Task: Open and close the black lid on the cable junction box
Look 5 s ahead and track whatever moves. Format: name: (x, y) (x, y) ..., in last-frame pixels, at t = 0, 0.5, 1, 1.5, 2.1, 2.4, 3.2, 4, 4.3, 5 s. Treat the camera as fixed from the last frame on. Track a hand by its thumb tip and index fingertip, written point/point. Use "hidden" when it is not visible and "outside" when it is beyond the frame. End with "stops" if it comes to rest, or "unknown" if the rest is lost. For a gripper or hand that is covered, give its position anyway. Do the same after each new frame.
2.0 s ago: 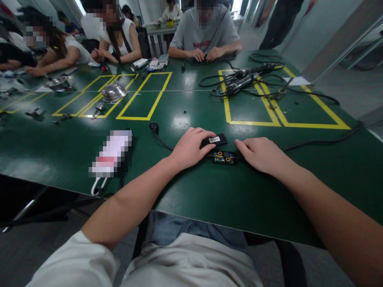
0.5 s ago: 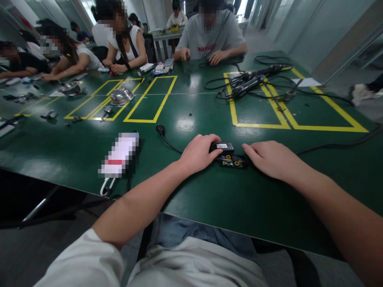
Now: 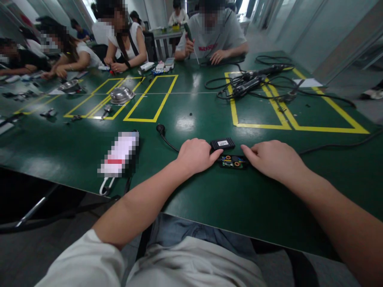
black junction box lid with white label: (223, 144) (223, 144) (219, 142) (238, 154) (232, 159) (234, 158) (221, 145) (221, 145) (217, 143) (234, 158)
left hand: (221, 150)/(205, 158) (220, 150)/(210, 149) (214, 145)/(219, 143) (231, 158)/(237, 151) (229, 164)/(234, 159) (230, 160)/(235, 153) (216, 147)/(203, 156) (215, 148)/(218, 137) (215, 148)/(217, 144) (226, 162)/(233, 158)
right hand: (238, 147)/(249, 163) (236, 146)/(249, 162) (238, 144)/(245, 158) (243, 140)/(246, 158) (239, 145)/(244, 159) (240, 145)/(248, 160) (236, 148)/(248, 163) (239, 143)/(244, 155) (239, 142)/(245, 154) (232, 148)/(244, 157)

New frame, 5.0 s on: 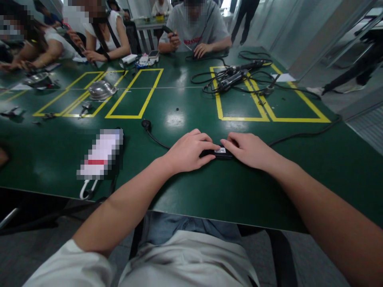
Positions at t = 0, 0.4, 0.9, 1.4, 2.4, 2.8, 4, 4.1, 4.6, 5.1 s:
black junction box lid with white label: (220, 151) (217, 151) (211, 139) (205, 138) (204, 138) (218, 150) (218, 150) (217, 148) (217, 141) (214, 142)
left hand: (213, 156)/(219, 152) (212, 157)/(217, 152) (205, 142)/(207, 138) (200, 142)/(191, 149) (200, 142)/(203, 135) (212, 154)/(219, 147) (209, 155)/(216, 144) (209, 154)/(216, 141) (211, 147)/(213, 139) (206, 145)/(198, 147)
right hand: (218, 142)/(229, 150) (217, 143)/(229, 151) (225, 138)/(230, 154) (225, 140)/(235, 155) (224, 141)/(232, 153) (230, 138)/(229, 145) (224, 139)/(229, 146) (227, 137)/(229, 146) (228, 139)/(230, 149) (225, 141)/(233, 155)

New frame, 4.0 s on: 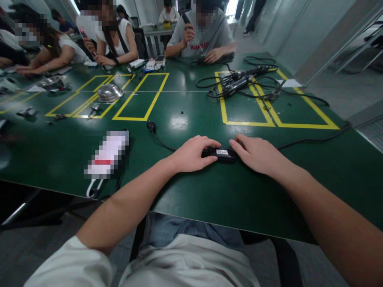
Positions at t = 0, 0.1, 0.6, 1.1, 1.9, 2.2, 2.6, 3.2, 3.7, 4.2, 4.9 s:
black junction box lid with white label: (222, 153) (221, 151) (222, 144) (218, 145) (213, 144) (213, 144) (213, 144) (219, 151) (219, 154) (207, 141) (206, 141)
left hand: (213, 158)/(220, 148) (213, 157)/(220, 145) (216, 150)/(218, 142) (210, 148)/(202, 150) (211, 150)/(198, 159) (210, 150)/(197, 158) (206, 144)/(207, 132) (213, 156)/(219, 150) (213, 160)/(219, 151) (200, 145)/(201, 141) (206, 143)/(194, 154)
right hand: (229, 142)/(233, 150) (231, 141)/(234, 150) (233, 143)/(235, 153) (230, 145)/(237, 159) (227, 145)/(239, 159) (226, 147)/(237, 160) (228, 143)/(235, 156) (230, 139)/(231, 152) (224, 144)/(233, 156) (230, 144)/(236, 158) (228, 144)/(240, 159)

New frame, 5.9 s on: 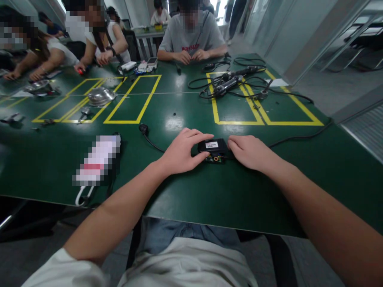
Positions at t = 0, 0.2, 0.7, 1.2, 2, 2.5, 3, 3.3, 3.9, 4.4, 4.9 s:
black junction box lid with white label: (212, 146) (214, 156) (213, 157) (215, 155) (215, 153) (210, 144) stops
left hand: (207, 154)/(212, 141) (208, 164)/(214, 152) (208, 164)/(214, 150) (211, 161)/(213, 152) (213, 155)/(214, 152) (201, 150)/(207, 141) (197, 147)/(205, 136) (191, 144)/(204, 136) (194, 144)/(204, 142) (199, 148)/(193, 158) (199, 148)/(190, 159)
right hand: (227, 142)/(228, 154) (223, 142)/(227, 153) (214, 151)/(226, 157) (212, 158)/(215, 156) (210, 158)/(212, 156) (214, 151)/(211, 142) (216, 150)/(210, 139) (216, 150)/(211, 140) (216, 149)/(213, 141) (223, 145)/(233, 155) (222, 147)/(232, 161)

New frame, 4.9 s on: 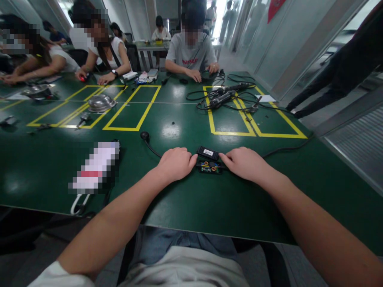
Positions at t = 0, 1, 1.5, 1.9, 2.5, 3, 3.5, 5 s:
black junction box lid with white label: (208, 153) (208, 153) (208, 149) (212, 147) (214, 160) (212, 165) (212, 165) (196, 149)
left hand: (197, 155)/(188, 166) (199, 154)/(201, 149) (197, 149)/(199, 146) (197, 149)/(195, 146) (198, 161)/(199, 155) (196, 165)/(200, 160) (202, 167)/(206, 157) (197, 155)/(189, 163)
right hand: (218, 155)/(228, 169) (213, 154)/(224, 163) (216, 151)/(218, 158) (216, 142)/(223, 154) (221, 164)/(229, 167) (218, 170)/(226, 172) (218, 172)/(218, 161) (215, 157)/(227, 171)

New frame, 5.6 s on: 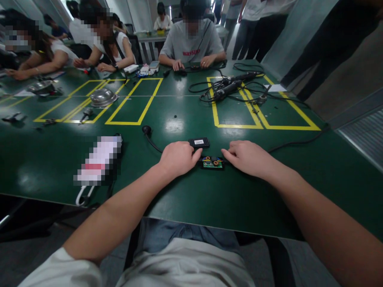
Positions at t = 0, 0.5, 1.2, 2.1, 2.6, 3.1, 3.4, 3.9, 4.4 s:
black junction box lid with white label: (199, 143) (199, 143) (210, 160) (198, 144) (198, 145) (198, 144) (210, 149) (212, 158) (198, 145)
left hand: (200, 150)/(189, 160) (198, 151)/(190, 156) (206, 167)/(214, 158) (196, 146)/(190, 150) (200, 146)/(188, 158) (197, 149)/(197, 140) (208, 156)/(213, 146) (209, 161)/(214, 149) (195, 146)/(194, 143)

